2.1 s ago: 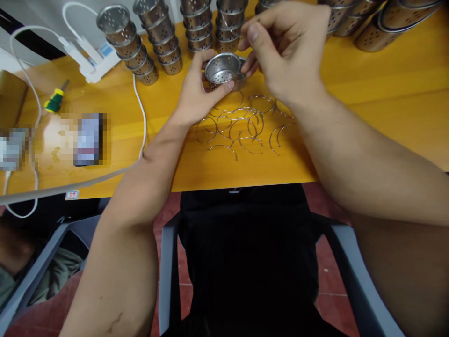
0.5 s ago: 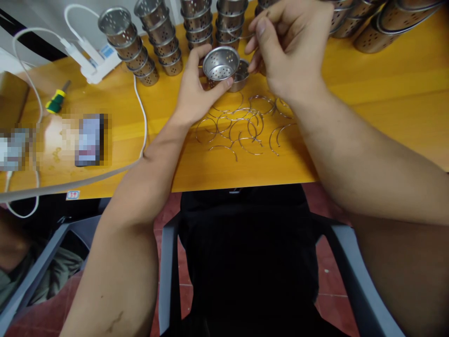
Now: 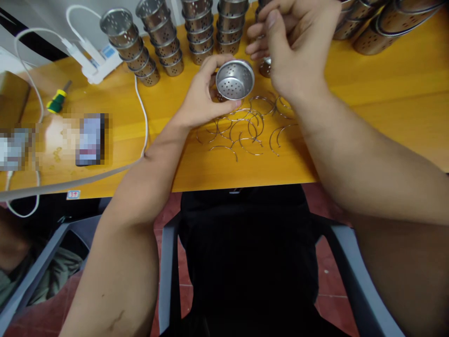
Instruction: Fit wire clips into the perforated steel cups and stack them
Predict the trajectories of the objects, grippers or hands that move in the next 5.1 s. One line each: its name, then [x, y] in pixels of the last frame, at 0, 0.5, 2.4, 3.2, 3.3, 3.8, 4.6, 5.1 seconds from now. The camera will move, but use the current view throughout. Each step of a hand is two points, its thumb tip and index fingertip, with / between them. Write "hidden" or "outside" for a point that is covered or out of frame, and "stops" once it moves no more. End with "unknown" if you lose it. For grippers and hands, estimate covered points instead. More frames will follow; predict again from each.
perforated steel cup: [234, 81] [233, 78] [223, 73] [225, 66] [224, 69] [226, 73] [229, 79] [221, 77]
curved wire clip: [248, 44] [243, 53] [253, 26] [234, 50] [229, 57] [233, 57] [230, 73] [229, 65]
left hand: [228, 113]/[229, 61] [219, 120]/[228, 63] [229, 109]/[223, 53] [210, 103]/[217, 45] [209, 106]/[218, 52] [212, 114]/[226, 56] [245, 112]/[234, 61] [231, 92]/[237, 70]
right hand: [253, 11]/[257, 22] [233, 43]/[243, 56] [244, 44]/[251, 38] [229, 61]/[232, 59] [230, 67]/[231, 65] [230, 69]/[232, 67] [236, 73]/[228, 70] [227, 84]/[236, 78]

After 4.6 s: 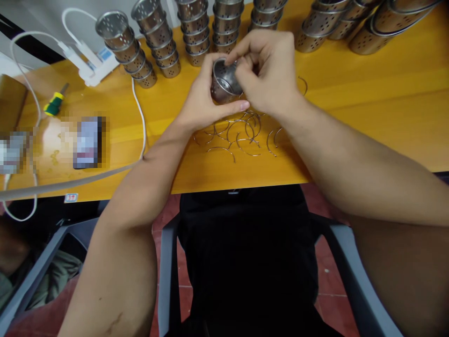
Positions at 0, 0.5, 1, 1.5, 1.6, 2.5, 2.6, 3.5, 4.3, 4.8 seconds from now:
perforated steel cup: [226, 81] [218, 78] [221, 79] [220, 80] [219, 80] [218, 76] [217, 75] [215, 73] [216, 71] [260, 43]
curved wire clip: [226, 75] [225, 67] [222, 75] [221, 78] [220, 78] [218, 77] [218, 77] [215, 73] hidden hidden
left hand: [243, 114]/[231, 62] [228, 93]/[234, 72] [225, 110]/[230, 69] [229, 106]/[228, 68] [230, 104]/[227, 67] [226, 109]/[219, 60] [225, 113]/[220, 62] [222, 102]/[214, 55] [221, 97]/[217, 50] [223, 99]/[211, 42]
right hand: [232, 74]/[225, 72] [223, 86]/[232, 79] [221, 82]/[236, 73] [225, 82]/[236, 80] [225, 83]/[235, 80] [220, 85]/[233, 80] [215, 89]/[234, 80] [218, 80]/[225, 55] [213, 95]/[212, 72] unknown

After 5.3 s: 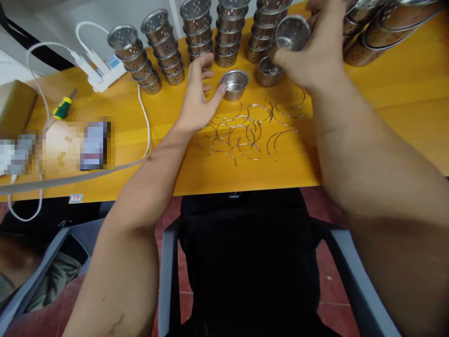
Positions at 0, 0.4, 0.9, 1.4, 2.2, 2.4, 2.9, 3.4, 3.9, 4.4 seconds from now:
perforated steel cup: [292, 36] [279, 56] [285, 52] stops
perforated steel cup: [234, 85] [234, 85] [231, 86] [216, 86] [215, 77] [215, 76] [221, 82] [227, 90] [232, 99] [223, 87]
curved wire clip: hidden hidden hidden hidden [239, 114] [234, 108] [250, 54] [241, 63] [236, 79] [237, 63]
left hand: [220, 90]/[214, 57] [218, 97]/[217, 62] [215, 98]/[213, 66] [226, 105]/[224, 57] [230, 115]/[241, 49] [230, 119]/[247, 62] [233, 110]/[240, 58] [232, 110]/[234, 72] [236, 123]/[238, 87] [236, 103]/[226, 73]
right hand: [286, 62]/[300, 11] [274, 83]/[286, 41] [241, 102]/[231, 100] [228, 101]/[225, 100] [249, 117]/[247, 112] [247, 109]/[246, 101] [246, 66]/[261, 60] [240, 74]/[244, 69] [232, 88]/[239, 88] [233, 72]/[238, 71]

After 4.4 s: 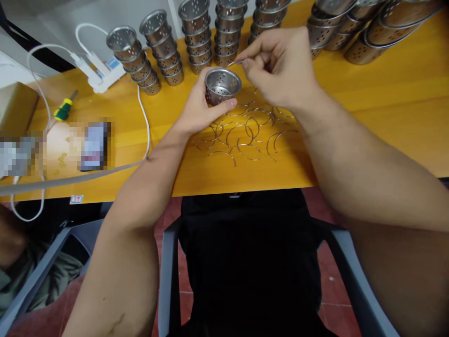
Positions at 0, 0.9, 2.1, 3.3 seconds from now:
curved wire clip: [235, 63] [226, 85] [220, 88] hidden
left hand: [235, 103]/[225, 73] [245, 103]/[228, 82] [238, 103]/[226, 76] [230, 104]/[219, 59]
right hand: [232, 72]/[236, 71] [233, 84]/[224, 83] [216, 96]/[229, 79] unknown

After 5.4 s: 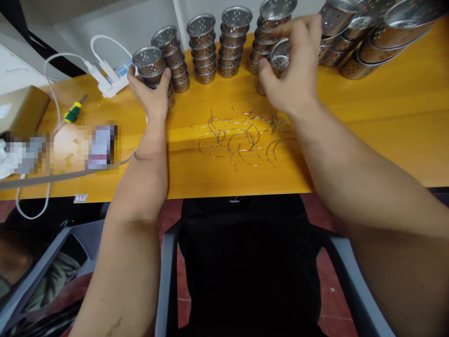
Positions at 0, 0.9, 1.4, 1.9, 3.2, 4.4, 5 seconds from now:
perforated steel cup: [149, 64] [202, 82] [234, 93] [245, 72] [235, 95] stops
perforated steel cup: [154, 80] [197, 95] [224, 104] [213, 90] [206, 87] [212, 85] [213, 82]
right hand: [262, 71]/[267, 42] [259, 69]/[258, 53] [222, 104]/[224, 83] [238, 94]/[239, 58] unknown

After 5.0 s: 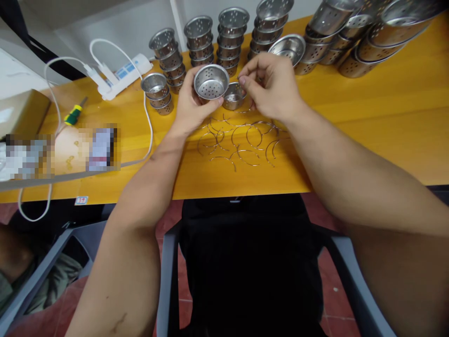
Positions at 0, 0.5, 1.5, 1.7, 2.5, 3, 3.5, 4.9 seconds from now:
perforated steel cup: [210, 83] [223, 97] [227, 100] [228, 101] [230, 102] [219, 99] [222, 99] [214, 91]
curved wire clip: [236, 81] [229, 88] [230, 92] [230, 92] [230, 97] [223, 95] [223, 97] [217, 91]
left hand: [227, 94]/[215, 64] [238, 115]/[226, 83] [238, 121]/[230, 87] [237, 124]/[229, 87] [240, 124]/[235, 84] [237, 113]/[230, 94] [239, 115]/[230, 89] [233, 105]/[222, 74]
right hand: [229, 85]/[237, 82] [223, 94]/[228, 92] [222, 89]/[235, 91] [223, 90]/[236, 91] [218, 95]/[234, 92] [220, 96]/[230, 101] [221, 90]/[235, 94] [218, 92]/[229, 88]

